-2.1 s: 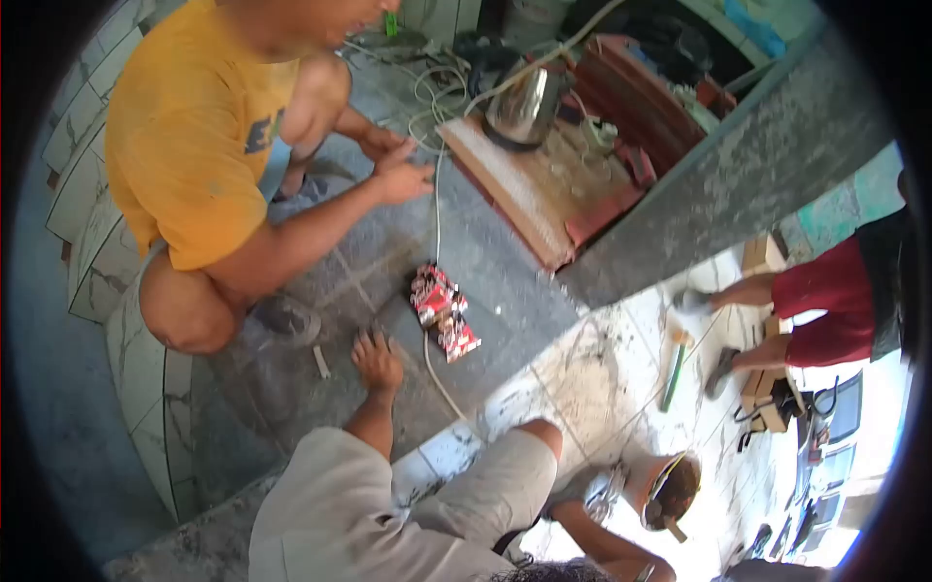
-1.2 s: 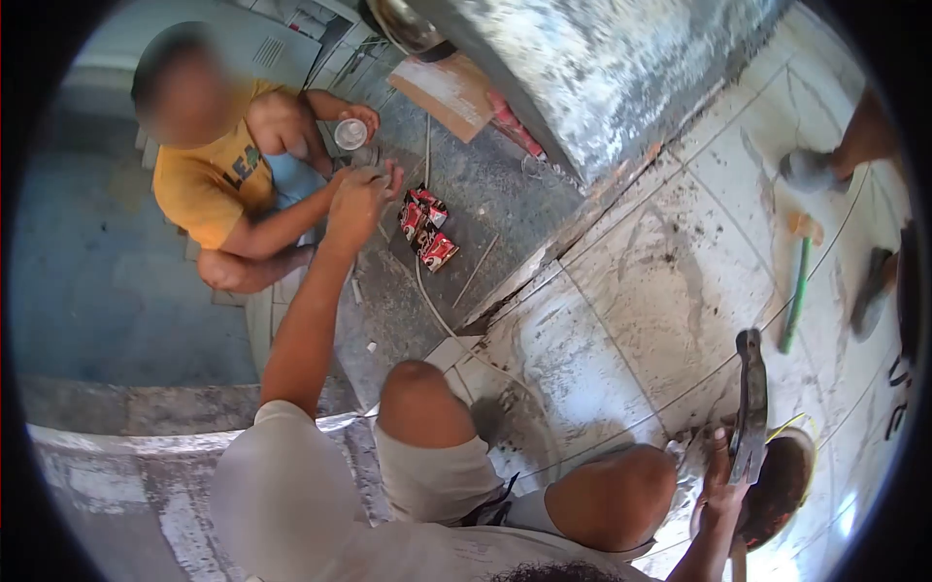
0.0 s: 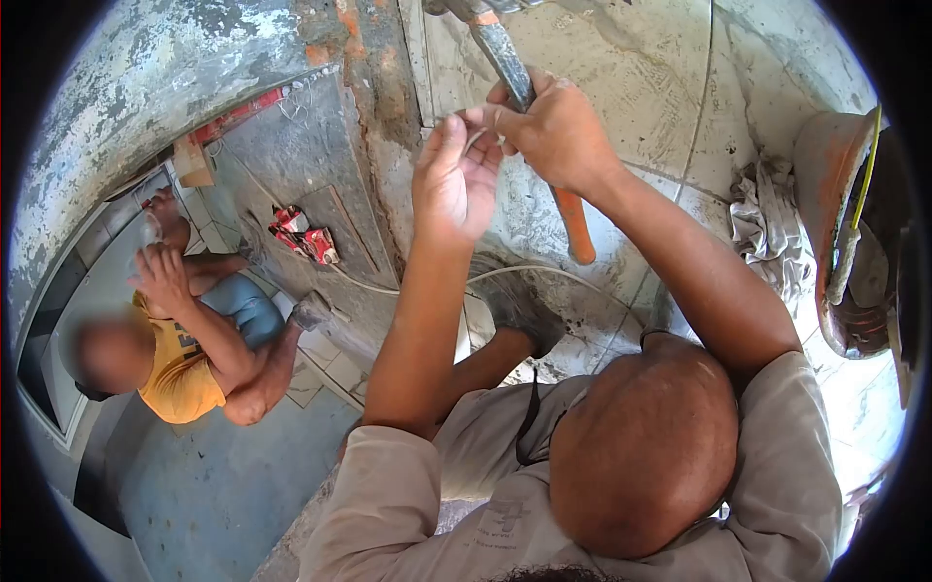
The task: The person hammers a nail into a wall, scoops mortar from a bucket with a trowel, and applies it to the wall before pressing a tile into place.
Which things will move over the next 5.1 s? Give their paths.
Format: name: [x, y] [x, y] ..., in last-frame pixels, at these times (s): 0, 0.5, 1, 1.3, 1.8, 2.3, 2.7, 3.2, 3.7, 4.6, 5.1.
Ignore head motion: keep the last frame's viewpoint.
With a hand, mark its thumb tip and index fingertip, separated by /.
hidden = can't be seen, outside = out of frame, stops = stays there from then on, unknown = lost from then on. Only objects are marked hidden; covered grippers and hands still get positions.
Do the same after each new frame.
claw hammer with orange handle: [524, 99] [602, 95] [504, 145] [477, 144] [460, 141] [454, 143] [456, 141] [468, 137] [445, 142] [470, 133] [457, 98]
long metal nail: [475, 138] [384, 91] [382, 96] [370, 97] [373, 94] [369, 95] [368, 96] [371, 95] [367, 95] [385, 89] [369, 77]
left hand: [452, 118]/[474, 109] [369, 95]/[381, 82] [372, 95]/[384, 81] [363, 96]/[371, 81] [361, 96]/[371, 85] [362, 96]/[371, 82] [358, 98]/[366, 85] [364, 93]/[375, 83] [361, 92]/[368, 82] [378, 88]/[383, 77] [362, 82]/[366, 69]
right hand: [484, 112]/[509, 118] [531, 57]/[565, 58] [492, 128]/[491, 125] [459, 146]/[465, 144] [442, 148]/[449, 145] [430, 154]/[444, 146] [432, 153]/[445, 142] [446, 146]/[456, 139] [426, 154]/[442, 145] [446, 142]/[464, 136] [440, 112]/[448, 109]

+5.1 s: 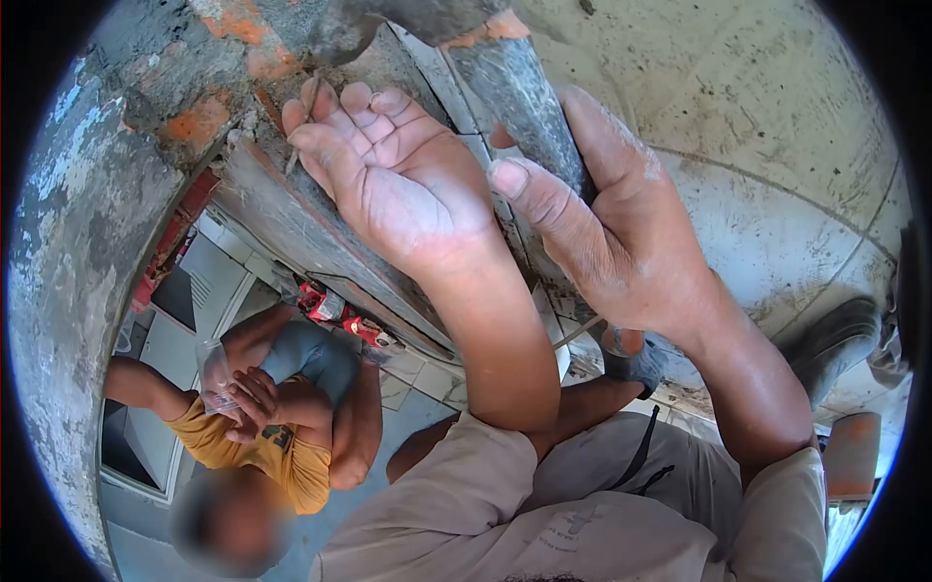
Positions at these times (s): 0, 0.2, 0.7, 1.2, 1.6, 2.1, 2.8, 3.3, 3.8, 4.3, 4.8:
claw hammer with orange handle: [532, 119] [526, 84] [694, 160] [578, 259] [597, 200] [598, 171] [631, 25] hidden hidden [343, 25] outside
long metal nail: [304, 122] [307, 113] [432, 205] [538, 294] [300, 250] [244, 139] hidden hidden [267, 110] [281, 122] [242, 111]
left hand: [289, 146]/[295, 104] [292, 132]/[309, 91] [575, 142]/[605, 110] [522, 309]/[528, 294] [306, 252]/[295, 245] [236, 147]/[245, 139] [256, 118]/[242, 109] [266, 118]/[278, 90] [276, 130]/[268, 119] [296, 142]/[280, 132] [321, 145]/[348, 147]
right hand: [503, 179]/[512, 143] [481, 142]/[496, 109] [648, 96]/[639, 95] [567, 290]/[579, 252] [577, 245]/[594, 206] [576, 224]/[592, 197] [560, 54]/[602, 67] unknown

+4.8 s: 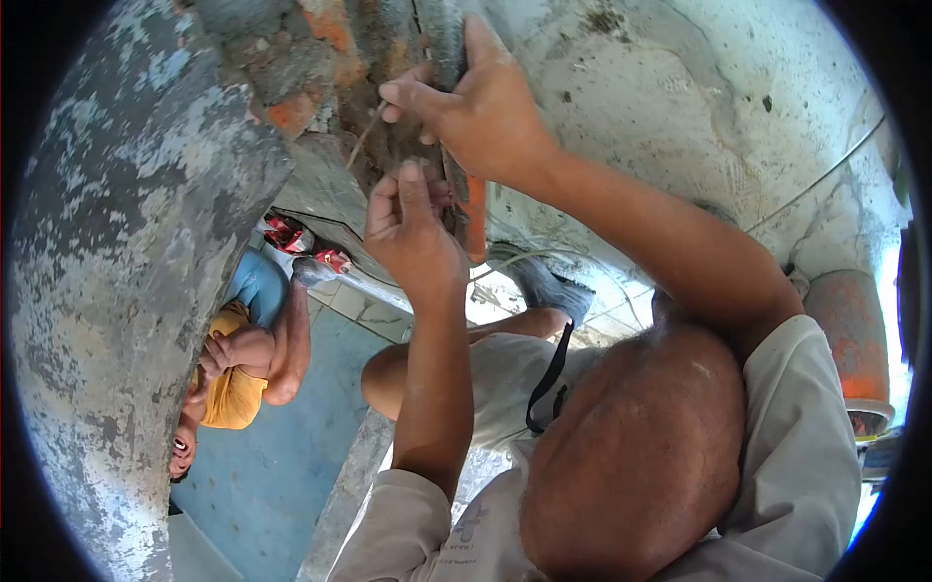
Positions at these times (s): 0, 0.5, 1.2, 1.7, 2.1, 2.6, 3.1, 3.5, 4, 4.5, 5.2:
claw hammer with orange handle: [454, 73] [443, 81] [436, 75] [566, 123] [549, 148] [547, 135] [542, 140] [540, 140] [545, 138] [535, 145] [536, 144]
long metal nail: [366, 134] [374, 131] [384, 109] hidden hidden hidden hidden hidden hidden hidden hidden
left hand: [410, 168]/[419, 168] [354, 177]/[354, 149] [372, 134]/[369, 112] [372, 136]/[363, 127] [371, 136]/[355, 127] [367, 136]/[351, 123] [362, 135]/[344, 128] [356, 130]/[342, 128] [356, 131]/[339, 128] [347, 123]/[338, 125] [350, 135]/[339, 133]
right hand: [393, 89]/[430, 59] [406, 94]/[438, 62] [409, 103]/[439, 78] [528, 75]/[517, 75] [515, 138]/[513, 119] [514, 124]/[517, 110] [512, 133]/[518, 117] [505, 125]/[510, 108] [512, 122]/[516, 108] [503, 139]/[503, 101] [497, 137]/[504, 129]

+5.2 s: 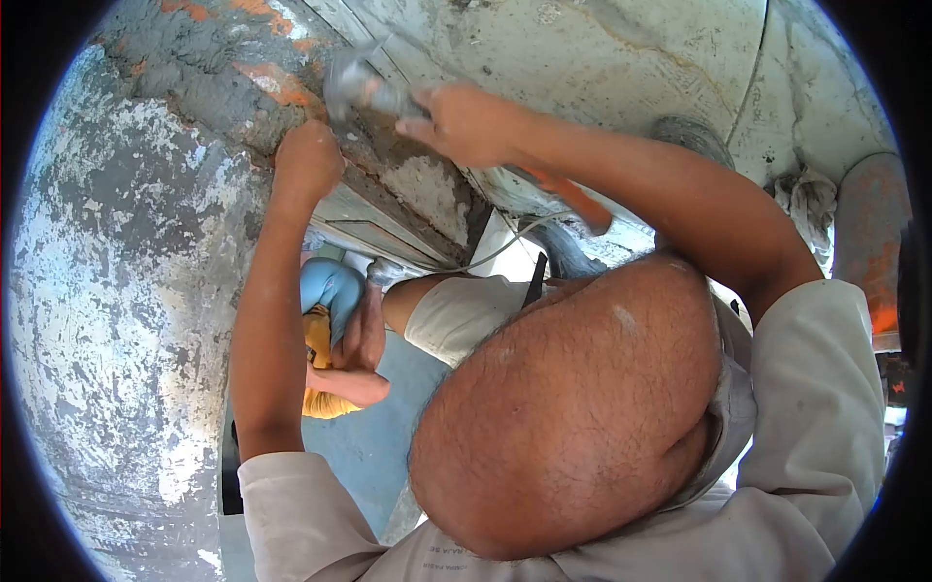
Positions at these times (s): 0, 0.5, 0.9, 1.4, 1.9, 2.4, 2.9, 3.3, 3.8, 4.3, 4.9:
claw hammer with orange handle: [444, 121] [444, 130] [444, 126] [444, 119] [449, 125] [457, 108] [450, 108] [437, 116] [436, 113] [448, 134] [451, 148]
long metal nail: hidden hidden hidden hidden hidden [331, 146] [324, 156] [322, 150] [320, 164] [347, 174] [379, 187]
left hand: [331, 158]/[325, 158] [329, 153]/[325, 154] [333, 155]/[326, 155] [338, 160]/[326, 158] [336, 155]/[326, 154] [337, 151]/[332, 152] [331, 162]/[329, 166] [331, 161]/[330, 166] [326, 174]/[334, 164] [386, 210]/[384, 182] [364, 186]/[361, 172]
right hand: [400, 129]/[421, 119] [398, 141]/[419, 124] [392, 134]/[420, 119] [393, 122]/[421, 108] [401, 128]/[420, 109] [406, 106]/[431, 85] [397, 110]/[421, 91] [388, 123]/[407, 101] [390, 117]/[404, 88] [437, 151]/[427, 125] [439, 173]/[432, 142]

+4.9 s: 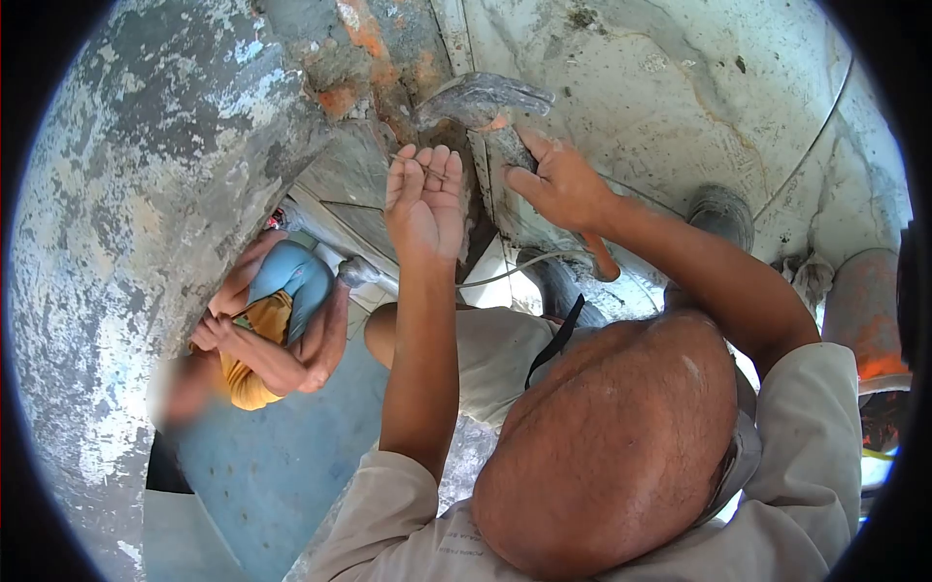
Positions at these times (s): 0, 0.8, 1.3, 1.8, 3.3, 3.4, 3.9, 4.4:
claw hammer with orange handle: [524, 153] [523, 183] [521, 197] [526, 209] [538, 186] [537, 163] [549, 92] [535, 88]
long metal nail: [425, 170] [408, 155] [400, 153] [396, 157] [427, 160] [428, 158] [411, 141] [445, 170]
left hand: [410, 164]/[409, 149] [401, 154]/[401, 142] [402, 155]/[401, 136] [390, 156]/[397, 143] [413, 156]/[418, 148] [417, 154]/[423, 147] [394, 146]/[401, 134] [437, 169]/[445, 160]
right hand: [508, 174]/[502, 141] [510, 199]/[499, 161] [506, 211]/[493, 181] [507, 222]/[500, 187] [513, 195]/[508, 161] [518, 174]/[514, 135] [526, 107]/[532, 65] [512, 100]/[526, 72]

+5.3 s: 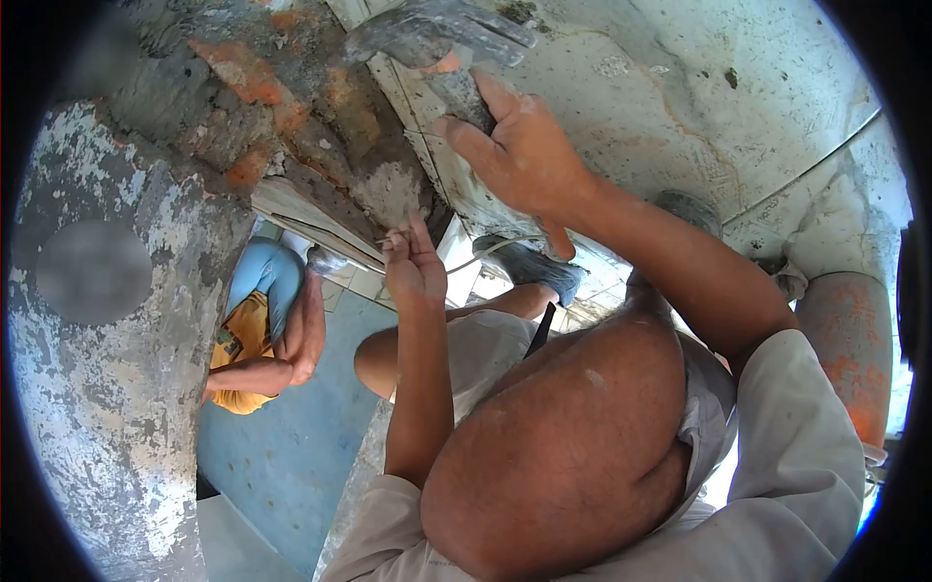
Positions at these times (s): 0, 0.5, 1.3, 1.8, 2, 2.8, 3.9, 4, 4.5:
claw hammer with orange handle: [473, 113] [566, 17] hidden outside [758, 11] [768, 41] stops
long metal nail: [393, 239] [459, 195] [634, 105] stops
trowel with wooden handle: hidden hidden hidden hidden [787, 458] [778, 451] [771, 450] [760, 446] [779, 450]
left hand: [390, 235]/[394, 229] [527, 152]/[518, 144] [567, 246]/[545, 212] [372, 279]/[357, 275] [383, 266]/[353, 266] [357, 233]/[339, 236] [784, 455]/[801, 405] [800, 431]/[805, 396] [797, 450]/[809, 398]
right hand: [443, 132]/[463, 90] [481, 27]/outside unknown

